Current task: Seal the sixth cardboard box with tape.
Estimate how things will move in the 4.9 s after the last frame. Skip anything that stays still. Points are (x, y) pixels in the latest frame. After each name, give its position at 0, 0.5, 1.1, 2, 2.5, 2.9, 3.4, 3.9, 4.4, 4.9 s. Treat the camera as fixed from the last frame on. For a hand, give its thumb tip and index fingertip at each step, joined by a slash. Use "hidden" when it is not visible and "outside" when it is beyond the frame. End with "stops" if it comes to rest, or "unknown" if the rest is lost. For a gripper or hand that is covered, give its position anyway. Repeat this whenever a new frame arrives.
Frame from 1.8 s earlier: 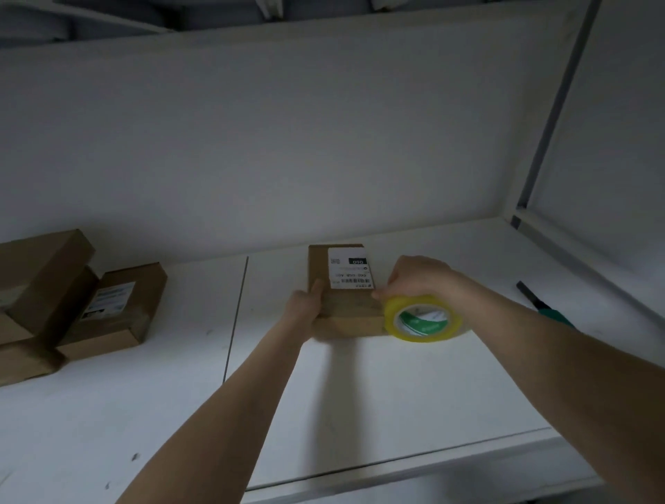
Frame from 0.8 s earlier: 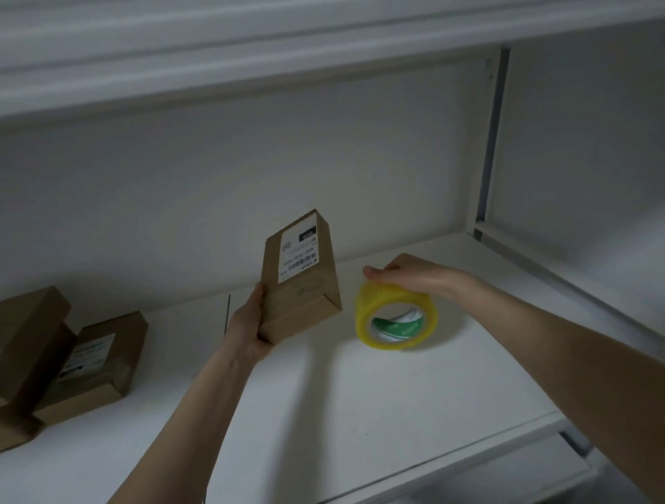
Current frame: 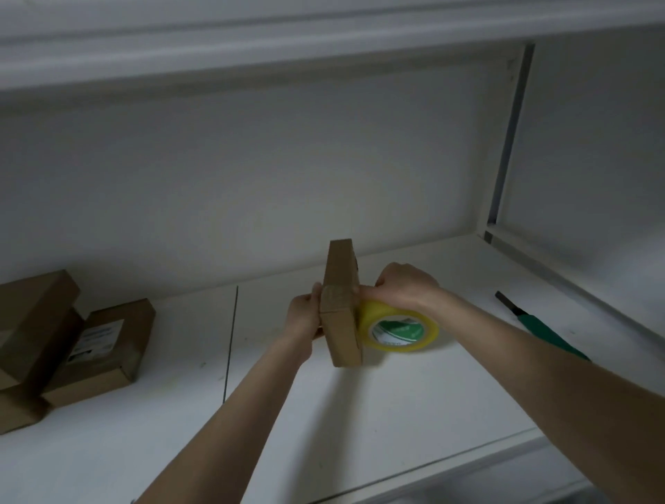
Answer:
small cardboard box with shipping label: (341, 301) (342, 321) (330, 306) (323, 298) (331, 306) (321, 294) (336, 297) (341, 307) (342, 326) (336, 316)
yellowish roll of packing tape: (398, 325) (389, 352) (380, 314) (421, 335) (414, 349) (401, 326) (394, 342) (395, 330) (391, 349) (381, 329)
left hand: (319, 283)/(339, 300) (358, 293)/(324, 282) (318, 290)/(321, 294) (293, 290)/(303, 295) (305, 292)/(322, 307) (297, 288)/(321, 300) (313, 299)/(344, 310) (331, 271)/(349, 298) (346, 287)/(323, 282) (341, 290)/(330, 295)
right hand: (346, 284)/(381, 301) (355, 308)/(369, 313) (354, 282)/(378, 294) (368, 300)/(405, 307) (364, 309)/(397, 322) (381, 282)/(390, 299) (364, 295)/(390, 319) (341, 293)/(378, 297) (346, 312)/(375, 314) (348, 297)/(369, 307)

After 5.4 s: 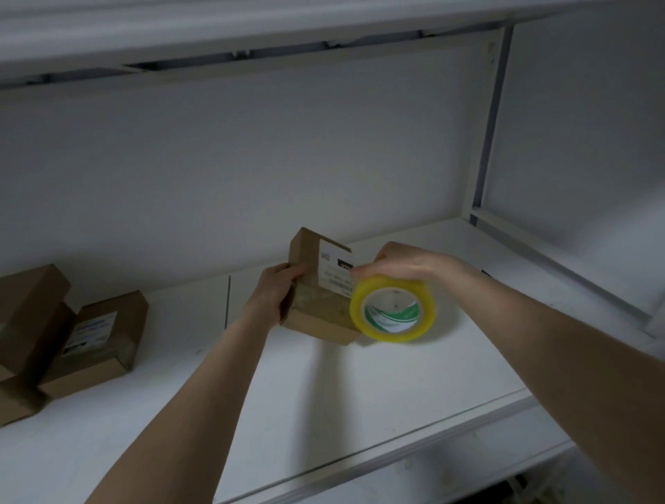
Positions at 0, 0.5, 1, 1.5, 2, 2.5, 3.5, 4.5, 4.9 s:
small cardboard box with shipping label: (322, 287) (328, 284) (332, 311) (322, 317) (320, 310) (350, 320) (375, 329) (368, 308) (362, 306)
yellowish roll of packing tape: (393, 308) (407, 313) (399, 316) (370, 304) (362, 299) (408, 319) (369, 299) (377, 271) (385, 283)
left hand: (309, 267)/(313, 271) (311, 266)/(317, 268) (309, 293)/(313, 292) (342, 341)/(318, 306) (333, 334)/(315, 298) (322, 333)/(322, 309) (371, 333)/(349, 303) (353, 313)/(341, 286) (345, 295)/(335, 283)
right hand: (347, 270)/(367, 279) (357, 277)/(377, 289) (355, 285)/(373, 291) (330, 271)/(348, 279) (320, 266)/(333, 276) (361, 304)/(380, 300) (332, 263)/(343, 271) (341, 231)/(357, 241) (355, 241)/(368, 251)

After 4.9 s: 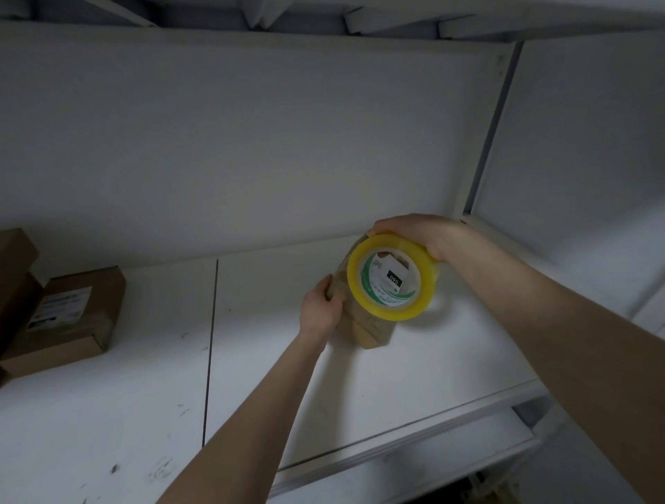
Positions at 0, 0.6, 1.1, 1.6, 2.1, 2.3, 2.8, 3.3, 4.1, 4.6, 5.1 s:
small cardboard box with shipping label: (362, 299) (354, 313) (351, 321) (359, 307) (355, 272) (353, 270) (355, 258) (349, 255) (341, 303) (338, 304) (343, 298)
yellowish roll of packing tape: (392, 277) (392, 297) (394, 318) (400, 322) (425, 307) (426, 306) (434, 303) (433, 309) (418, 330) (416, 331) (422, 324)
left hand: (346, 287)/(334, 275) (333, 293)/(326, 287) (324, 307)/(331, 305) (355, 277)/(352, 298) (330, 262)/(337, 282) (327, 260)/(334, 280) (320, 248)/(327, 270) (313, 245)/(322, 269) (362, 324)/(348, 291) (353, 339)/(361, 304) (378, 346)/(357, 302)
right hand: (365, 233)/(377, 245) (365, 257)/(374, 268) (366, 278)/(376, 288) (367, 279)/(380, 290) (380, 278)/(402, 279) (380, 278)/(406, 278) (384, 269)/(414, 273) (379, 280)/(413, 274) (363, 320)/(389, 297) (363, 320)/(388, 299) (381, 297)/(404, 297)

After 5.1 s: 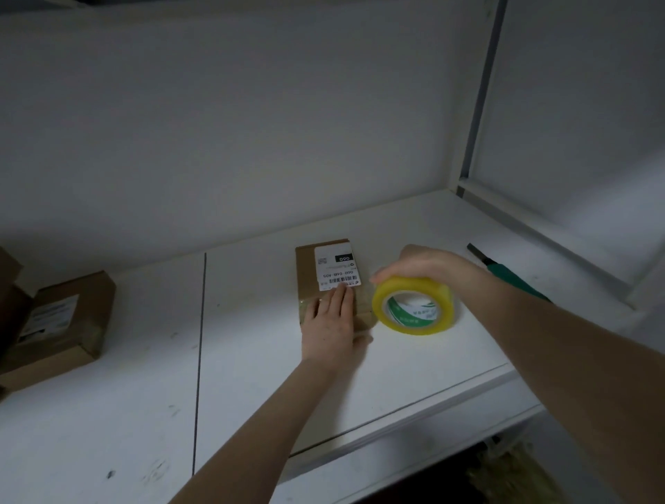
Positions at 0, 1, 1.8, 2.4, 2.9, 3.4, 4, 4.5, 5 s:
small cardboard box with shipping label: (329, 284) (322, 254) (323, 267) (311, 265) (301, 268) (296, 270) (301, 297) (297, 299) (296, 294)
yellowish roll of packing tape: (412, 304) (377, 264) (361, 294) (370, 276) (383, 287) (389, 297) (388, 310) (388, 308) (391, 299)
left hand: (369, 330)/(345, 287) (335, 281)/(319, 272) (335, 247)/(318, 238) (297, 254)/(299, 253) (277, 261)/(281, 254) (264, 267)/(273, 268) (272, 290)/(280, 297) (355, 323)/(333, 285) (337, 311)/(329, 278)
right hand: (368, 280)/(393, 277) (330, 225)/(358, 232) (331, 264)/(350, 272) (331, 248)/(361, 255) (338, 253)/(361, 265) (337, 267)/(373, 276) (331, 305)/(355, 279) (336, 291)/(369, 286) (345, 285)/(370, 269)

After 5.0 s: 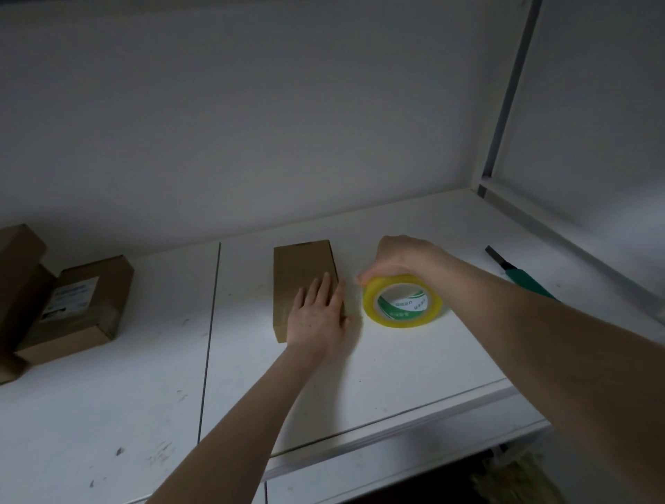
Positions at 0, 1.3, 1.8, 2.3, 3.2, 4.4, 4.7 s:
small cardboard box with shipping label: (306, 289) (329, 279) stops
green utility knife: (527, 281) (527, 281) (527, 279) (481, 246) (337, 282) (352, 335) (353, 333)
left hand: (346, 308)/(339, 274) (346, 309)/(341, 263) (388, 230)/(380, 214) (381, 210)/(379, 206) (348, 299)/(332, 296) (351, 328)/(356, 323) (354, 326)/(361, 324)
right hand: (355, 283)/(382, 268) (379, 236)/(394, 252) (515, 291)/(521, 278) (469, 253)/(477, 228) (363, 278)/(384, 267) (371, 282)/(379, 274) (373, 283)/(380, 274)

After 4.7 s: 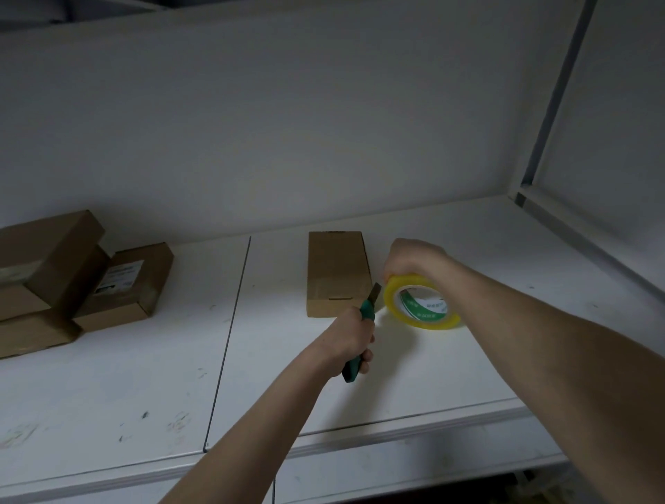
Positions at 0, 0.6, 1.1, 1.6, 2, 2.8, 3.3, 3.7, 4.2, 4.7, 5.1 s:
small cardboard box with shipping label: (339, 273) (339, 273) (357, 250) (363, 263) stops
yellowish roll of packing tape: (423, 301) (435, 304) (438, 309) (437, 308) (436, 309) (462, 301) (477, 288) (483, 282) (507, 282) (519, 284) (522, 291)
green utility knife: (361, 331) (376, 326) (366, 319) (330, 319) (378, 321) (371, 289) (413, 317) stops
left hand: (363, 325)/(371, 324) (378, 319)/(388, 319) (367, 315)/(375, 316) (335, 314)/(345, 309) (381, 314)/(390, 315) (376, 285)/(380, 287) (420, 284)/(423, 276) (464, 229)/(463, 242) (484, 239)/(479, 235) (487, 244)/(501, 233) (485, 242)/(483, 245)
right hand: (388, 285)/(396, 277) (400, 276)/(415, 274) (404, 277)/(419, 274) (400, 279)/(416, 275) (403, 282)/(418, 278) (435, 261)/(444, 265) (460, 246)/(460, 244) (468, 244)/(466, 241) (494, 245)/(487, 241) (503, 251)/(501, 248) (495, 255)/(500, 255)

